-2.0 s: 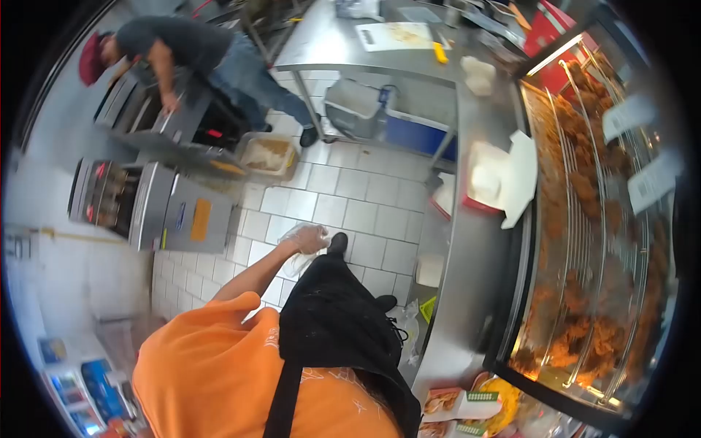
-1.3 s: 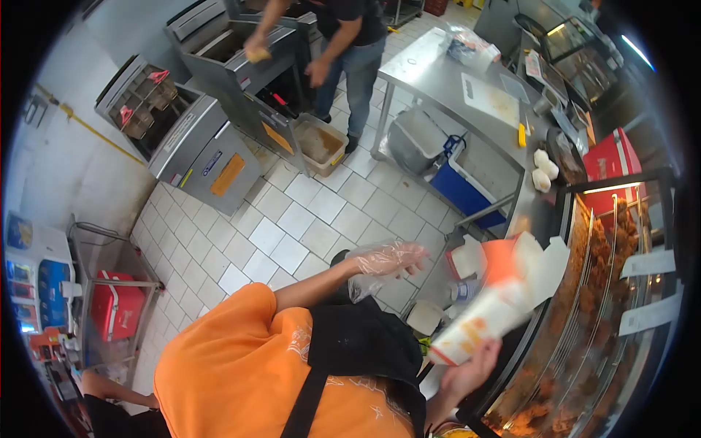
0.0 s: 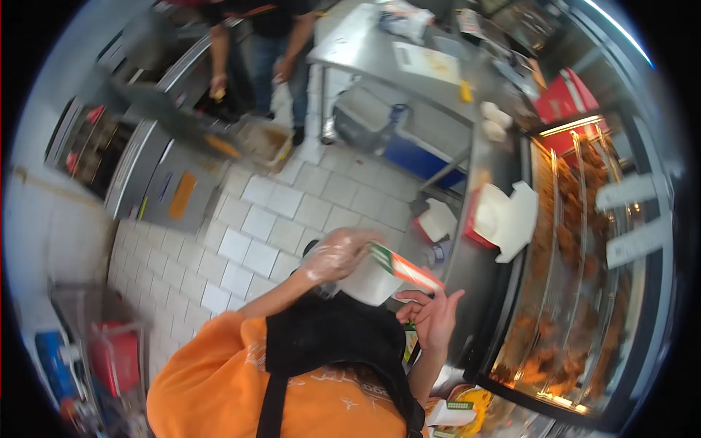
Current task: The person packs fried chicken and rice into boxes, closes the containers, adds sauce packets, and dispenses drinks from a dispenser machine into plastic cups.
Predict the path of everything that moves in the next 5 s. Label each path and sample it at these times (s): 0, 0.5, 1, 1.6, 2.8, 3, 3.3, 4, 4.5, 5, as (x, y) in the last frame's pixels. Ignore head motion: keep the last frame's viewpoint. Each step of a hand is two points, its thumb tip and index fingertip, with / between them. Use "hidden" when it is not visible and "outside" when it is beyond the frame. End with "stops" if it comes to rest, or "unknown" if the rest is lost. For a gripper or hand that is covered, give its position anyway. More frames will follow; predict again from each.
orange, green and white takeout box: (386, 276) (405, 260) (395, 280) (385, 277) (415, 140) (410, 86) (317, 54) (350, 57) (356, 30) outside
left hand: (373, 247)/(381, 241) (394, 252)/(399, 212) (399, 268)/(411, 260) (393, 263)/(404, 255) (280, 130)/(271, 124) (272, 116)/(259, 116) (251, 102)/(239, 107) (274, 23)/(275, 26) (314, 26)/(314, 30) outside
right hand: (454, 289)/(422, 271) (418, 289)/(454, 271) (435, 291)/(438, 282) (414, 289)/(433, 272) (415, 126)/(429, 117) (409, 74)/(421, 64) (321, 46)/(322, 42) (335, 38)/(343, 41) (348, 5)/(350, 10) outside

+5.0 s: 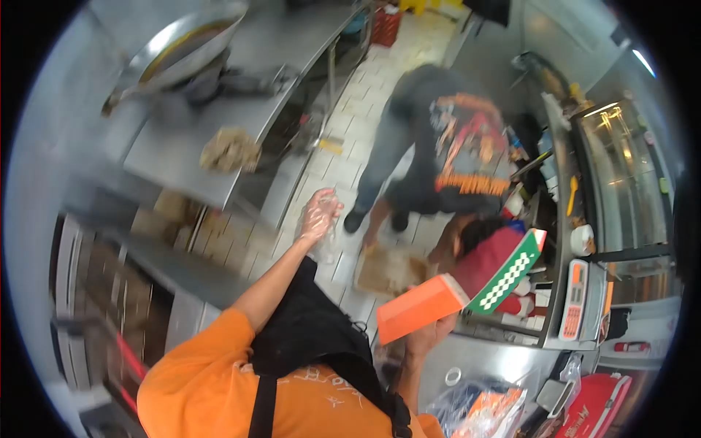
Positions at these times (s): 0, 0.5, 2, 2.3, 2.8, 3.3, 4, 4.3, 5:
orange, green and white takeout box: (466, 291) (424, 174) (480, 147) (561, 237) (593, 315) stops
left hand: (334, 202)/(330, 193) (405, 46)/(407, 43) (478, 97)/(477, 103) (504, 121)/(502, 125) (468, 127)/(466, 125) (490, 150)/(486, 148) (483, 157)/(482, 157) (494, 170)/(494, 172) (534, 210)/(532, 218)
right hand: (427, 300)/(436, 286) (436, 162)/(446, 155) (475, 132)/(469, 137) (557, 223)/(552, 226) (599, 308)/(591, 319) (554, 349)/(550, 360) (566, 337)/(563, 345) (624, 226)/(631, 225) (627, 224)/(634, 241)

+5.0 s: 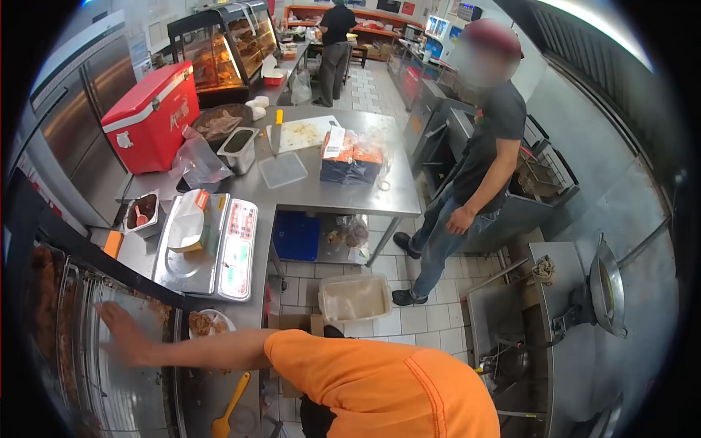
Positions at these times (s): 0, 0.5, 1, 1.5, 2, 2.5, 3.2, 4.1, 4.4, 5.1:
handful of fried chicken bites: hidden hidden hidden hidden hidden hidden hidden hidden (76, 354) (178, 239)
left hand: (279, 384)/(269, 379) (274, 376)/(259, 369) (273, 299)/(257, 297) (270, 308)/(276, 308) (242, 370)/(243, 358) (134, 374)/(121, 360) (71, 317)/(71, 323) (65, 333)/(56, 335) (75, 335)/(68, 322) (180, 232)/(177, 222)
right hand: (107, 345)/(97, 304) (240, 381)/(224, 370) (303, 341)/(303, 329) (298, 360)/(303, 358) (298, 402)/(297, 397) (318, 367)/(318, 369) (323, 336)/(323, 338) (327, 298)/(328, 301) (323, 304)/(325, 306) (327, 291)/(328, 292)

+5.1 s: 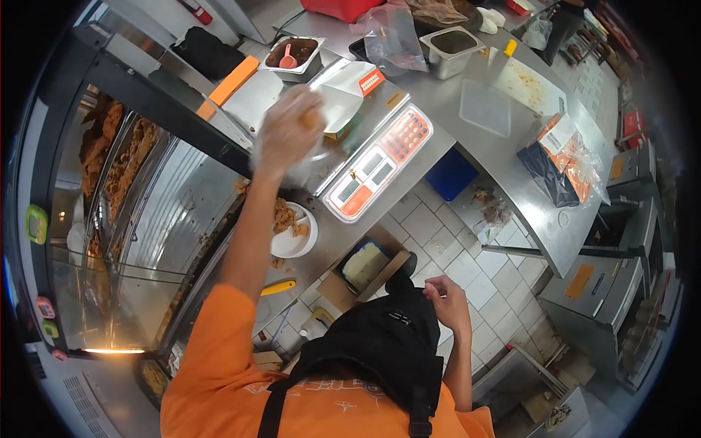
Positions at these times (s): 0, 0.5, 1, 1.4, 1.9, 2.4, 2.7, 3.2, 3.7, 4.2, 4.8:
handful of fried chicken bites: (310, 117) (325, 117) stops
handful of fried chicken bites: hidden hidden hidden hidden (130, 156) (309, 112) (316, 117) stops
left hand: (314, 118)/(316, 102) (168, 145)/(161, 134) (151, 131)/(146, 131) (149, 116)/(148, 123) (135, 148)/(136, 144) (307, 119)/(319, 108) (297, 111)/(289, 92) (275, 281)/(310, 255) (234, 364)/(233, 350) (229, 367)/(227, 358) (324, 115)/(317, 102)
right hand: (430, 285)/(430, 283) (448, 299)/(447, 299) (437, 274)/(438, 275) (446, 294)/(446, 295) (447, 288)/(448, 290) (449, 289)/(449, 290) (451, 295)/(451, 296) (348, 299)/(345, 287) (169, 286)/(165, 279) (186, 254)/(183, 238) (443, 290)/(446, 287)

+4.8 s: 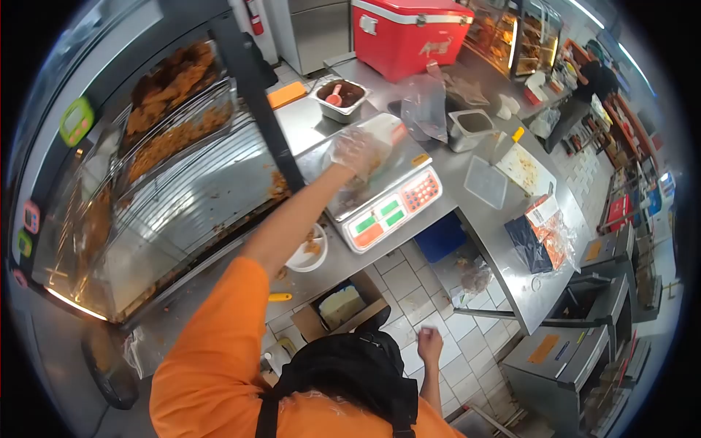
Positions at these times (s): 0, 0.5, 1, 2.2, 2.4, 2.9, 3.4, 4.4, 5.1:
orange, green and white takeout box: (372, 145) (372, 145) (372, 145) (372, 145) (372, 145) (372, 145) (372, 145) (461, 284) (594, 309)
sliding glass door of the food warmer: (93, 252) (93, 252) (93, 252) (93, 252) (93, 252) (165, 177) (162, 173) (162, 173) hidden
handful of fried chicken bites: (361, 157) (361, 157) (361, 157) (361, 157) (361, 157) (361, 157) (361, 157) (443, 302) (578, 323)
handful of fried chicken bites: (354, 155) (354, 155) (354, 155) (354, 155) (354, 155) (354, 155) (354, 155) (439, 300) (578, 318)
left hand: (359, 156)/(357, 143) (371, 152)/(362, 145) (372, 156)/(361, 139) (194, 274)/(185, 256) (236, 320)/(231, 306) (219, 381)/(212, 374) (213, 376)/(209, 369) (414, 336)/(400, 321) (586, 305)/(578, 304)
right hand: (422, 332)/(424, 330) (422, 375)/(420, 376) (425, 357)/(424, 357) (412, 307)/(410, 307) (321, 283)/(318, 275) (168, 154)/(164, 149) (181, 223)/(183, 224) (474, 281)/(471, 285) (595, 316)/(587, 318)

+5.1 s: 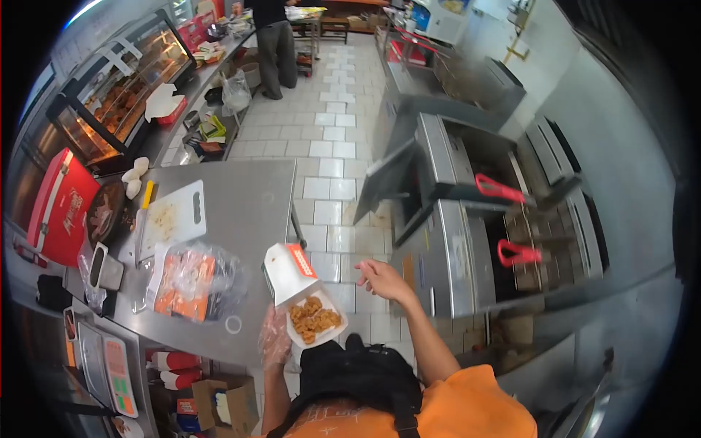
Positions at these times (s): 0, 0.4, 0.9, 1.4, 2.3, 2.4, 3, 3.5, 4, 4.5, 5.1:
orange, green and white takeout box: (303, 298) (288, 211) (254, 104) (234, 104) (198, 76) (197, 74) (195, 72) (201, 75) (205, 64) stops
handful of fried chicken bites: (314, 321) (302, 230) (268, 112) (249, 103) (206, 75) (205, 73) (198, 73) (201, 70) (204, 67) stops
handful of fried chicken bites: (307, 318) (295, 230) (263, 114) (246, 106) (206, 77) (205, 76) (198, 75) (201, 72) (204, 70) stops
left hand: (283, 308)/(286, 306) (273, 221)/(268, 224) (243, 108)/(234, 119) (236, 104)/(228, 117) (189, 72)/(183, 79) (187, 69)/(182, 73) (194, 78)/(189, 81) (205, 81)/(198, 90) (209, 67)/(203, 74) (201, 64)/(200, 72) (158, 121)/(152, 124)
right hand: (359, 265)/(356, 272) (335, 172)/(338, 175) (375, 193)/(377, 197) (258, 71)/(256, 75) (205, 74)/(203, 75) (204, 75)/(202, 76) (197, 65)/(192, 64) (212, 67)/(203, 67) (212, 58)/(206, 59) (215, 48)/(209, 45) (184, 108)/(184, 111)

